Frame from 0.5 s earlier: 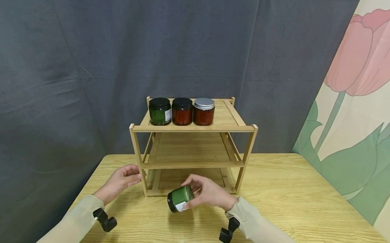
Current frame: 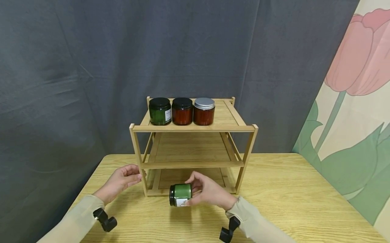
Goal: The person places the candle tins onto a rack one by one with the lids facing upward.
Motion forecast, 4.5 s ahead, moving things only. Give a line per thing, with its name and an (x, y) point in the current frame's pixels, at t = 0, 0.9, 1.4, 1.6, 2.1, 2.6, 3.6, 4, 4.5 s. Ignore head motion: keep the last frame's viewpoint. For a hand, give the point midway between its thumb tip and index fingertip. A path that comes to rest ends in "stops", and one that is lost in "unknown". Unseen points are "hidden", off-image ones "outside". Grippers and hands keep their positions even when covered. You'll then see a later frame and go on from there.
green candle jar with black lid and white label: (181, 195) (182, 193) (182, 194) (183, 192) (186, 189) (186, 190) (187, 187) (188, 186) (189, 185)
right hand: (190, 194) (190, 193) (191, 194) (192, 193) (195, 192) (195, 194) (194, 190) stops

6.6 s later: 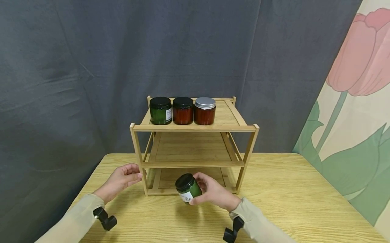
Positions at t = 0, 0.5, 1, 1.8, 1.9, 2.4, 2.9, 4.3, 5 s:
green candle jar with black lid and white label: (188, 188) (190, 189) (191, 189) (192, 191) (192, 192) (196, 186) (208, 166) (232, 113) (232, 104)
right hand: (194, 192) (195, 193) (196, 193) (196, 193) (196, 194) (200, 188) (212, 168) (233, 116) (235, 107)

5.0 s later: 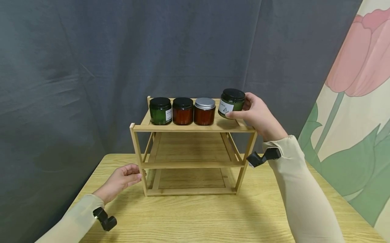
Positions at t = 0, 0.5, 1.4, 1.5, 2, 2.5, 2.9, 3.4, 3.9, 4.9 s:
green candle jar with black lid and white label: (232, 104) (231, 107) (227, 112) stops
right hand: (235, 107) (235, 110) (232, 114) (232, 114) (232, 115) (231, 115) (231, 115) (232, 112) (240, 108) (273, 118)

